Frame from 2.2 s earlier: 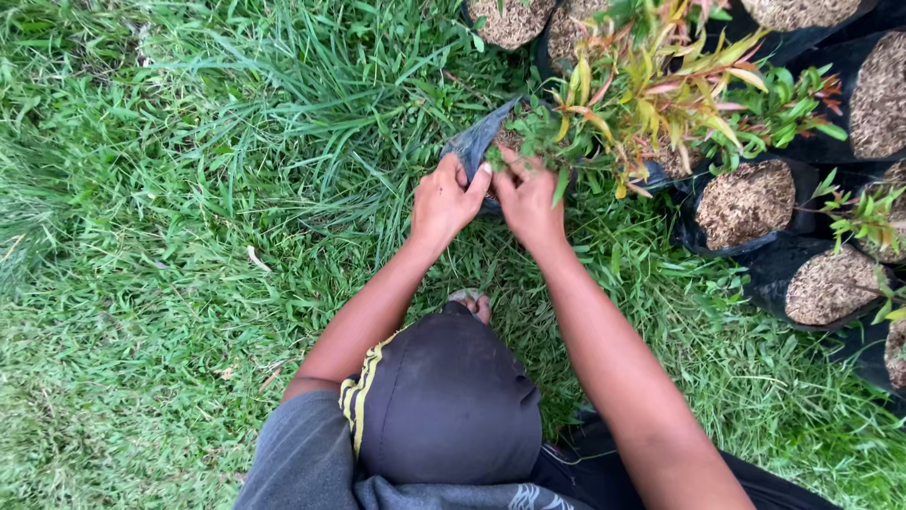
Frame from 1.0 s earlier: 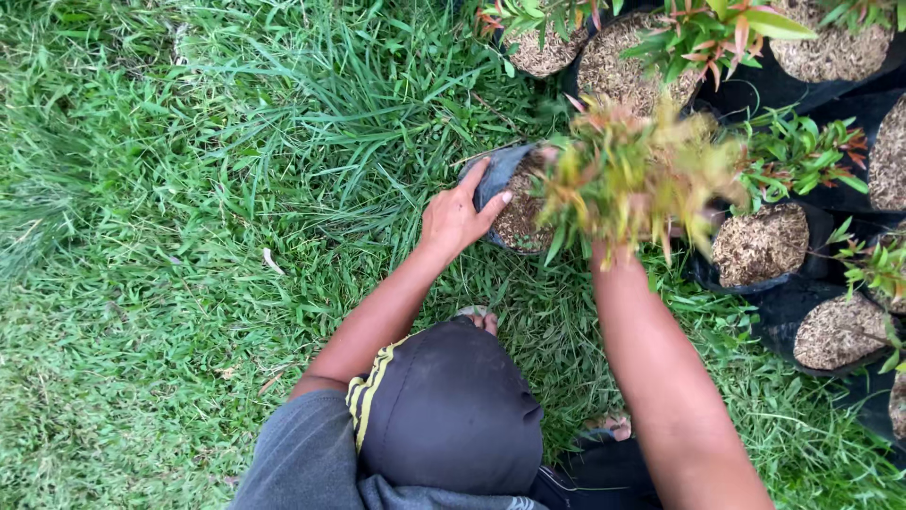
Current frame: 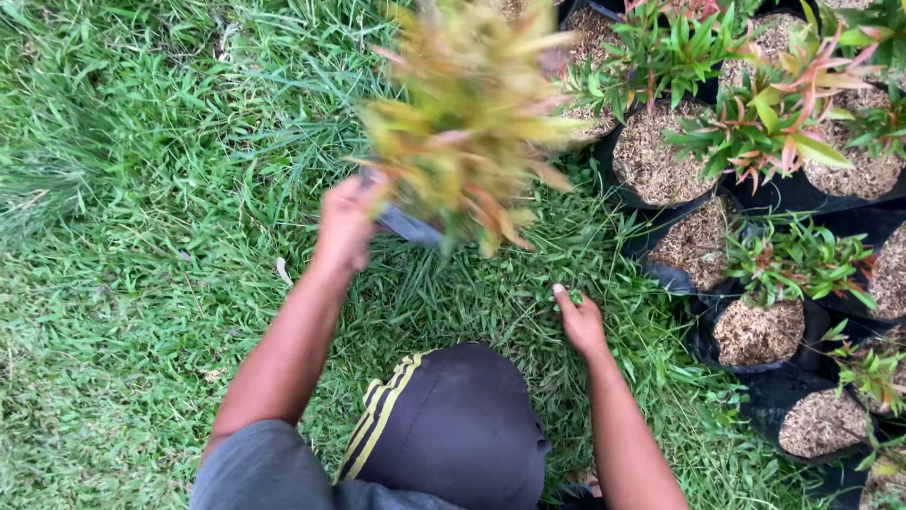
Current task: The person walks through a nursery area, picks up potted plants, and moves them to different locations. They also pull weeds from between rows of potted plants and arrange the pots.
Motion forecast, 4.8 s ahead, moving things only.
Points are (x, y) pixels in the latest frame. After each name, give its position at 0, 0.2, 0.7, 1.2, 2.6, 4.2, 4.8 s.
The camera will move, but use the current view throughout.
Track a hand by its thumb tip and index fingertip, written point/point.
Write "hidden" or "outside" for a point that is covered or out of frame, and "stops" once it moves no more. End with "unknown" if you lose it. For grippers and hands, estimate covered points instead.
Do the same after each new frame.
yellow-orange leafed plant in black polybag: (432, 191) (326, 49) outside outside outside outside hidden
red-tipped leafy plant in black polybag: hidden hidden hidden hidden hidden outside (517, 297)
small green weed sprig: (575, 296) (567, 294) (562, 298) (554, 298) hidden hidden hidden
long-bladed grassy weed: hidden hidden hidden hidden hidden outside (453, 249)
left hand: (381, 182)/(389, 183) (268, 58)/(276, 61) outside outside (601, 311)/(599, 313) (689, 394)/(714, 288) (515, 317)/(461, 242)
right hand: (560, 291)/(560, 302) (553, 284)/(557, 290) (548, 292)/(551, 299) (544, 292)/(548, 295) outside outside (570, 273)/(566, 292)

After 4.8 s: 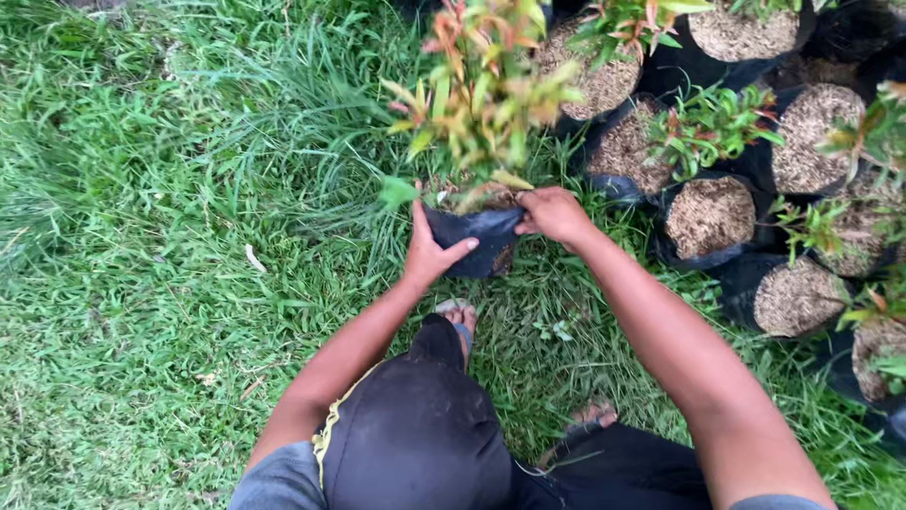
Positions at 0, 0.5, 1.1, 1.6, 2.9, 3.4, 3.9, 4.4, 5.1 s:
red-tipped leafy plant in black polybag: (474, 227) (498, 204) (503, 203) (505, 200) (503, 203) (523, 205) (523, 208) (499, 201) (451, 231)
long-bladed grassy weed: (403, 191) (472, 197) (485, 196) (488, 197) (489, 196) (512, 195) (526, 204) (514, 285) hidden
left hand: (475, 243)/(411, 185) (513, 246)/(453, 188) (519, 243)/(460, 188) (518, 239)/(465, 186) (497, 225)/(463, 187) (496, 228)/(484, 196) (499, 232)/(488, 205) (471, 204)/(463, 180) (450, 232)/(454, 210)
right hand: (519, 192)/(521, 214) (521, 212)/(516, 196) (526, 210)/(523, 204) (522, 208)/(517, 189) (509, 198)/(506, 180) (503, 199)/(497, 206) (526, 200)/(514, 199) (539, 305)/(541, 304) (542, 249)/(537, 244)

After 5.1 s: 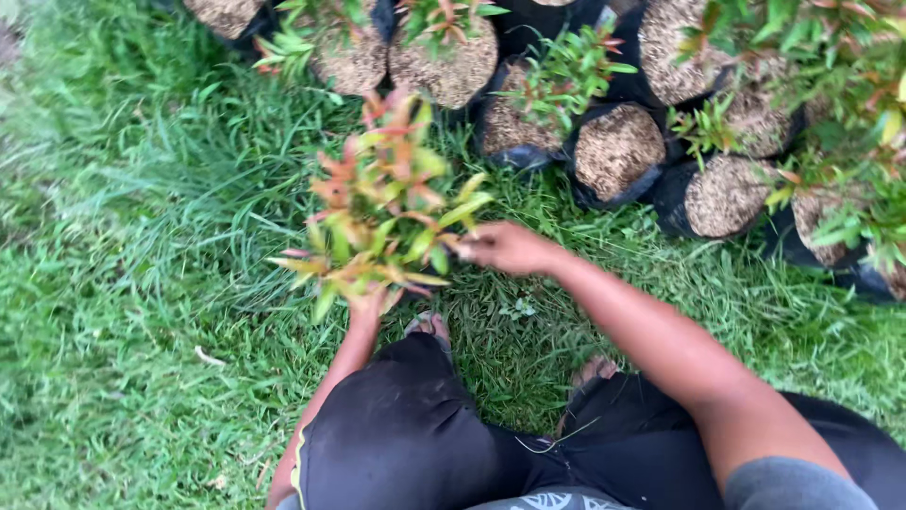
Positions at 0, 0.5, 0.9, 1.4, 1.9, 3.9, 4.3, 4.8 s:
red-tipped leafy plant in black polybag: (389, 255) (407, 242) (406, 241) (406, 244) (402, 253) (392, 260) (389, 258) (694, 69)
black polybag of soil with seedling: (675, 51) (675, 51) (692, 14) outside outside (760, 5) stops
broad-leafed green weed: hidden hidden hidden hidden hidden outside (665, 337) (693, 366)
left hand: (388, 256)/(384, 234) (375, 216)/(372, 198) (368, 228)/(365, 213) (357, 238)/(355, 228) (360, 260)/(357, 253) (366, 289)/(366, 285) (340, 257)/(340, 274) (593, 75)/(601, 77)
right hand: (469, 247)/(466, 241) (658, 61)/(605, 89) (658, 48)/(642, 51) (693, 19)/(674, 23) outside outside (711, 347)/(714, 349) (738, 380)/(731, 370)

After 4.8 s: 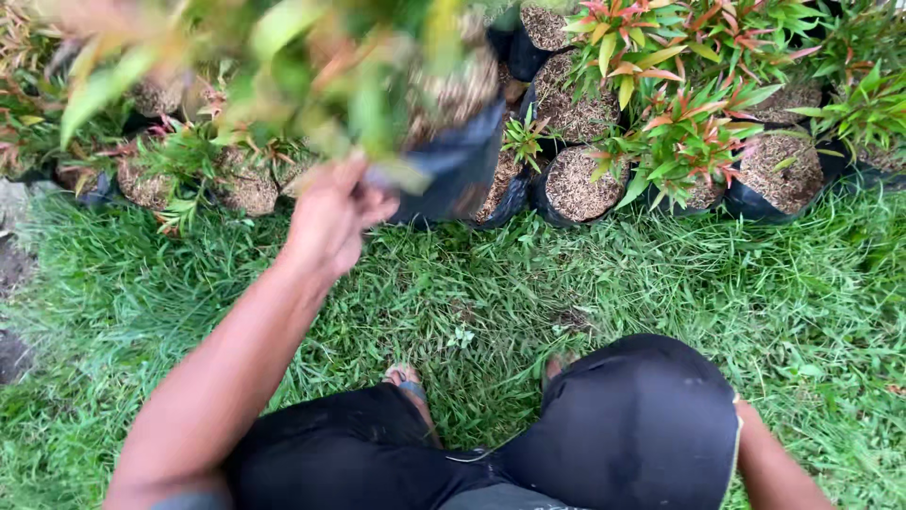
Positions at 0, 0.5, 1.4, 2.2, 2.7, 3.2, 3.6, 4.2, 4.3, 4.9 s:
red-tipped leafy plant in black polybag: (432, 127) (469, 83) (478, 93) (468, 90) (487, 77) stops
broad-leafed green weed: (629, 345) (662, 366) (574, 277) (550, 235) stops
left hand: (355, 163)/(369, 159) (437, 97)/(450, 107) (450, 79)/(426, 83) (462, 87)/(441, 51) (634, 220)/(637, 208) (651, 168)/(664, 145) (668, 168)/(673, 150) (652, 172)/(664, 151) (644, 158)/(649, 143) (622, 115)/(621, 110)
right hand: (668, 343)/(667, 335) (654, 349)/(652, 341) (592, 264)/(585, 246) (506, 136)/(512, 104) (702, 179)/(725, 156) (750, 198)/(754, 194) (886, 167)/(888, 167) (703, 97)/(707, 66) (688, 90)/(689, 60) (707, 79)/(709, 53)

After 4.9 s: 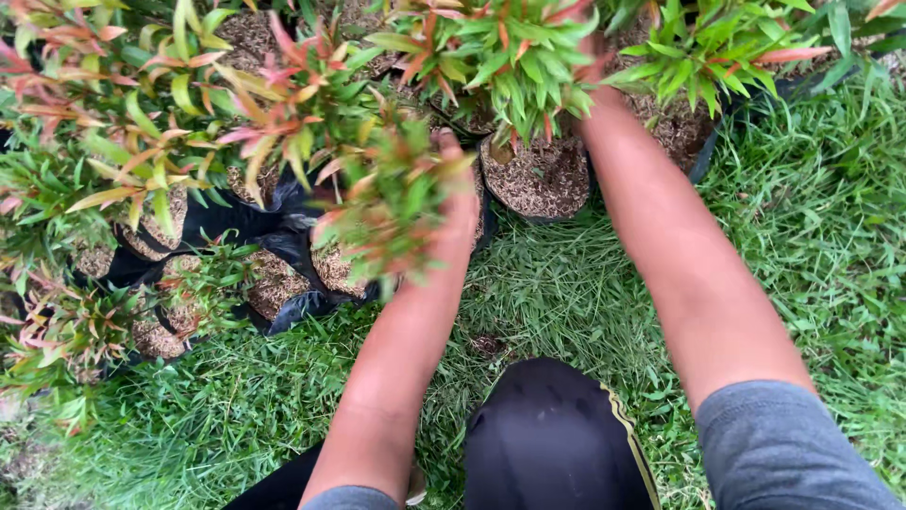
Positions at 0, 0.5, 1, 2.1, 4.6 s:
left hand: (451, 132)/(451, 125) (465, 135)/(469, 133) (511, 245)/(513, 233) (591, 325)/(600, 308) (549, 324)/(555, 309)
right hand: (530, 50)/(518, 20) (582, 135)/(581, 127) (510, 238)/(494, 215) (741, 125)/(750, 122) (786, 86)/(815, 71)

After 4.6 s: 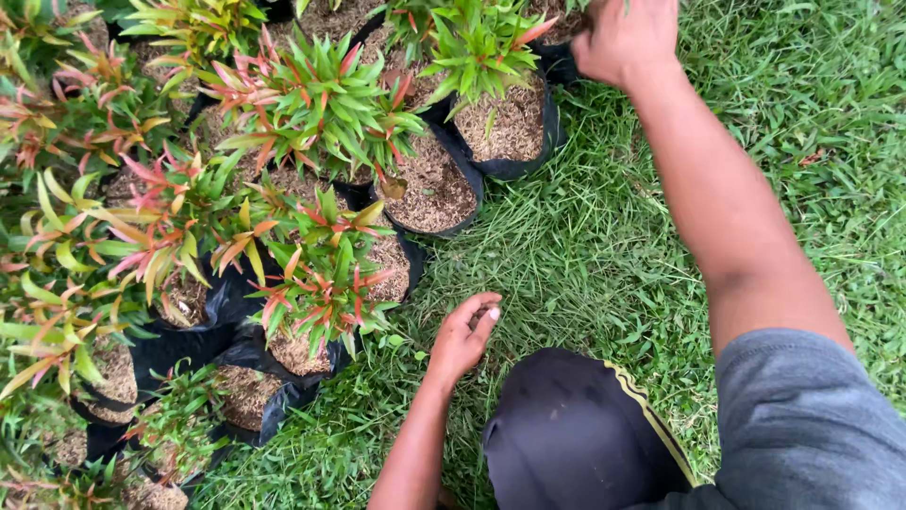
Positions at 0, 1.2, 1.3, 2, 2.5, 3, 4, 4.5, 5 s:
left hand: (496, 313)/(497, 297) (502, 330)/(503, 316) (497, 328)/(499, 314) (498, 313)/(499, 296) (434, 470)/(434, 445) outside unknown
right hand: (578, 40)/(594, 20) outside outside (566, 314)/(562, 279) (431, 428)/(447, 411) unknown

